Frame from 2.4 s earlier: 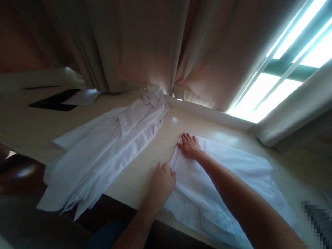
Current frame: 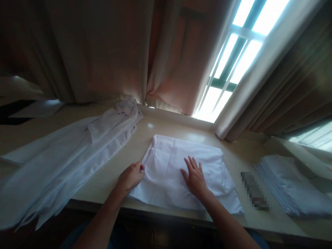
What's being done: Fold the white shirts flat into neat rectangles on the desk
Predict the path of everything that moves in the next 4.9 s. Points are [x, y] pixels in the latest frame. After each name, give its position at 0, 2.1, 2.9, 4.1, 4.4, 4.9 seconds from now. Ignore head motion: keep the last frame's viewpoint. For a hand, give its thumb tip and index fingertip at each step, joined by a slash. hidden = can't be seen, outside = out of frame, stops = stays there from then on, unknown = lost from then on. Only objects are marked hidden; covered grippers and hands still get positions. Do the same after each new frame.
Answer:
white shirt: [183, 172] [181, 172] [183, 172] [195, 175] stops
left hand: [143, 171]/[143, 170] [161, 137]/[158, 138] [170, 151]/[164, 141] [187, 195]/[184, 197] [188, 193]/[183, 196] [187, 192]/[184, 193]
right hand: [182, 170]/[185, 159] [201, 176]/[203, 167] [201, 177]/[203, 168] [208, 202]/[208, 200] [206, 197]/[206, 201] [210, 202]/[209, 196]

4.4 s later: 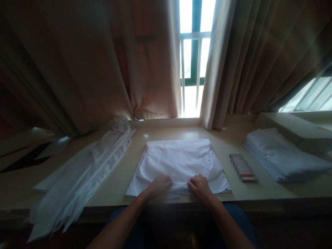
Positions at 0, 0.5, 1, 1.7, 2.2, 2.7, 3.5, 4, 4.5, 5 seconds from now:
white shirt: [178, 166] [179, 167] [178, 166] [178, 168] [178, 168] [179, 168] [178, 168] [179, 167] [187, 163] [191, 165]
left hand: [173, 183]/[171, 186] [172, 182]/[171, 185] [171, 179]/[169, 183] [169, 182]/[169, 182] [162, 188]/[161, 190] [161, 187]/[159, 188] [192, 194]/[192, 180] [219, 180]/[218, 174] [212, 155]/[213, 156] [209, 142]/[210, 143]
right hand: [190, 182]/[191, 186] [191, 185]/[190, 181] [183, 193]/[183, 196] [196, 186]/[193, 182] [194, 187]/[192, 185] [194, 189]/[196, 191] [222, 183]/[221, 178] [229, 170]/[229, 167] [227, 173]/[228, 163] [222, 168]/[219, 167]

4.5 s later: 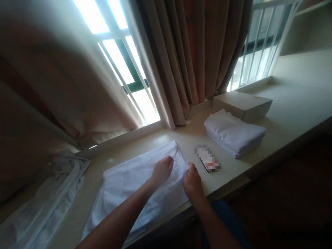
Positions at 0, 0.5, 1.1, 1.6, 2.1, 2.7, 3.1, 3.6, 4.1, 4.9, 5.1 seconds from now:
white shirt: [142, 187] [152, 183] [154, 184] [152, 184] [152, 184] [154, 183] [154, 183] [153, 183] [145, 182] [139, 195] [141, 194]
left hand: [172, 162]/[174, 161] [173, 145]/[175, 145] [173, 143]/[174, 145] [172, 144]/[174, 145] [171, 145]/[174, 145] [174, 146]/[177, 148] [175, 146]/[173, 148] [172, 143]/[174, 138] [179, 151]/[178, 144] [129, 218]/[129, 196] outside
right hand: [189, 175]/[189, 163] [183, 173]/[181, 172] [180, 172]/[180, 173] [179, 166]/[184, 162] [177, 168]/[179, 170] [181, 170]/[183, 168] [187, 170]/[184, 170] [187, 171]/[184, 165] [170, 183]/[177, 168] [174, 204]/[175, 183] [191, 219]/[180, 193]

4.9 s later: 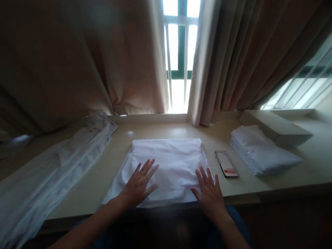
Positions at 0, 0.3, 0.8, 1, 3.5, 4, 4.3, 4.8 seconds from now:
white shirt: [166, 170] [163, 170] [159, 182] [157, 183] [183, 168] [189, 162] [193, 163] [195, 168]
left hand: [155, 185]/[159, 167] [105, 225]/[117, 198] [87, 235]/[107, 219] [87, 218]/[96, 203] unknown
right hand: [194, 189]/[197, 172] [201, 208]/[197, 184] [213, 205]/[199, 189] [212, 210]/[199, 187] [190, 142]/[188, 147] unknown

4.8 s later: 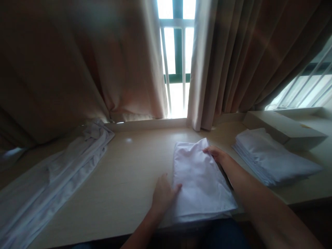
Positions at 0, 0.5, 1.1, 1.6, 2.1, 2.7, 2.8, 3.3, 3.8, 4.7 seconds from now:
white shirt: [199, 180] [174, 180] [164, 185] [161, 185] [157, 190] stops
left hand: [179, 184]/[170, 175] [152, 170]/[152, 163] [150, 221]/[158, 207] [129, 217]/[140, 205] [137, 231]/[149, 209] [155, 217]/[160, 208] [152, 219]/[160, 206] [154, 223]/[160, 213] [199, 223]/[193, 198] [192, 202]/[193, 200]
right hand: [203, 153]/[200, 152] [194, 160]/[194, 157] [190, 184]/[193, 182] [200, 186]/[201, 184] [197, 198]/[196, 194] [196, 200]/[197, 195] [196, 197]/[197, 196] [200, 200]/[203, 201] [202, 205]/[200, 191] [201, 201]/[202, 190]

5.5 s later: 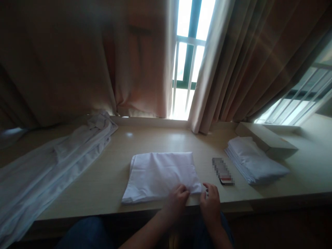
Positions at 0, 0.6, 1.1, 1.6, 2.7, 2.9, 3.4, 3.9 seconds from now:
left hand: [188, 195]/[190, 198] [195, 175]/[197, 166] [191, 182]/[194, 171] [191, 195]/[191, 175] [191, 194]/[191, 175] [191, 194]/[190, 172] stops
right hand: [204, 191]/[203, 183] [187, 197]/[190, 182] [192, 196]/[191, 184] [192, 150]/[192, 156] [200, 148]/[197, 145] [181, 161]/[180, 155] [170, 164]/[173, 155] [181, 158]/[187, 152]

